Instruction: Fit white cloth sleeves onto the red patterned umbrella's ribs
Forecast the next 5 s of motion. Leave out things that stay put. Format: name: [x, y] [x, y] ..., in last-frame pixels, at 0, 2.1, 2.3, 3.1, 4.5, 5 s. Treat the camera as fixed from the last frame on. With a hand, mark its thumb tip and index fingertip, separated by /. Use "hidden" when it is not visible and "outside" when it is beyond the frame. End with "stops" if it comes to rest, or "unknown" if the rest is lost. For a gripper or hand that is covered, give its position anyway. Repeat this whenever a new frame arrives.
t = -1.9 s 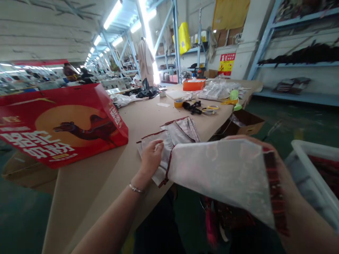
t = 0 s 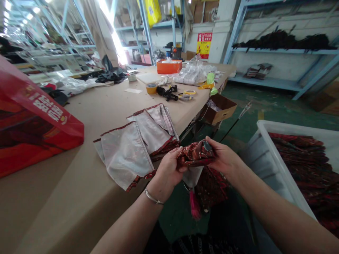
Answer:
red patterned cloth sleeve with white lining: [195, 157] [188, 171] [191, 151] hidden [194, 182] hidden
red patterned cloth sleeve with white lining: [126, 154] [126, 154] [126, 154] [126, 154] [112, 133] [166, 176]
left hand: [184, 151]/[184, 153] [181, 172]/[183, 168] [184, 167]/[190, 164] [130, 192]/[129, 188] [80, 151]/[76, 151] [152, 225]/[157, 218]

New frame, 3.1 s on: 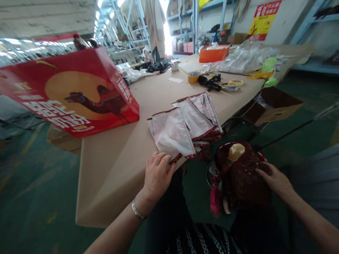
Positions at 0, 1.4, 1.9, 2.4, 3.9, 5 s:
red patterned cloth sleeve with white lining: [173, 134] [165, 110] [218, 159] [247, 172] [231, 156] [235, 153]
left hand: [173, 164]/[173, 160] [149, 120]/[146, 120] [221, 189]/[210, 189] [238, 155]/[232, 160] [223, 143]/[224, 142] [233, 165]/[227, 144]

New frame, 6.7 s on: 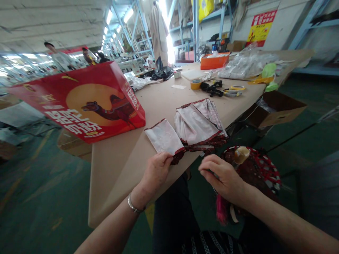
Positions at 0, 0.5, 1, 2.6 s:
red patterned cloth sleeve with white lining: [164, 138] [160, 133] [163, 130] [61, 127]
left hand: [171, 158]/[174, 161] [154, 153]/[157, 155] [148, 127]/[143, 125] [31, 108]/[17, 103]
right hand: [203, 172]/[199, 174] [178, 127]/[173, 126] [183, 132]/[176, 126] [216, 115]/[203, 110]

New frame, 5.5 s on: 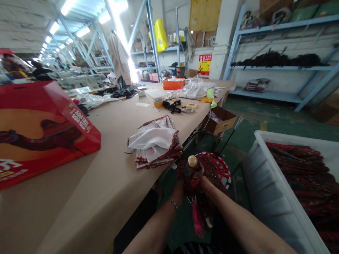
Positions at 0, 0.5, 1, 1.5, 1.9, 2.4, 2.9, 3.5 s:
red patterned cloth sleeve with white lining: [191, 176] [192, 164] [192, 166] [191, 156] [221, 148] [211, 183] [207, 185] hidden
red patterned cloth sleeve with white lining: [153, 140] [153, 140] [153, 140] [153, 140] [153, 140] [153, 140] [140, 139] [148, 158]
left hand: [185, 173]/[189, 175] [189, 164]/[188, 160] [183, 166]/[181, 168] [183, 164]/[182, 166] [162, 141]/[162, 143] [167, 142]/[167, 145] [150, 154]/[154, 154] [142, 169]/[139, 165]

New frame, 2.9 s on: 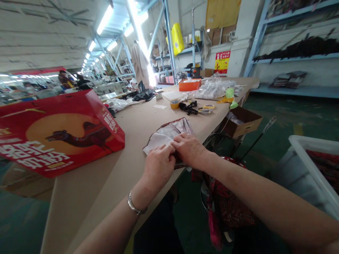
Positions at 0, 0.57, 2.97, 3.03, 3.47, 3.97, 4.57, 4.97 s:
red patterned cloth sleeve with white lining: [160, 143] [168, 162] [212, 181] [210, 174] [209, 161] [237, 154] [230, 202] [230, 202]
red patterned cloth sleeve with white lining: hidden hidden [176, 141] [176, 141] [176, 141] [176, 141] [176, 141] [168, 147]
left hand: [169, 157]/[173, 158] [163, 172]/[160, 168] [216, 181]/[209, 166] [213, 177]/[209, 168] [199, 163]/[198, 169] [181, 158]/[180, 157] [172, 157]/[175, 160] [167, 166]/[170, 169]
right hand: [177, 149]/[175, 147] [196, 184]/[192, 187] [216, 179]/[215, 187] [216, 178]/[214, 185] [217, 172]/[208, 161] [239, 154]/[237, 154] [200, 162]/[194, 160] [176, 163]/[177, 166]

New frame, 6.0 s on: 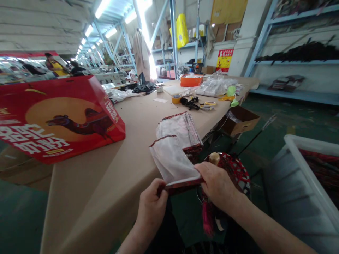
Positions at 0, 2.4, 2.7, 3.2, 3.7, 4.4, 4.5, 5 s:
red patterned cloth sleeve with white lining: [174, 162] [217, 168] [214, 161] [212, 159] [208, 172] [237, 165] [241, 164] [223, 183]
left hand: [164, 186]/[167, 185] [212, 164]/[211, 160] [202, 153]/[201, 154] [202, 154]/[200, 153] [193, 166]/[190, 169] [171, 145]/[172, 143] [170, 152]/[172, 149] [172, 148]/[174, 152]
right hand: [201, 171]/[193, 165] [214, 168]/[212, 172] [220, 161]/[215, 163] [218, 174]/[216, 158] [219, 179]/[216, 178] unknown

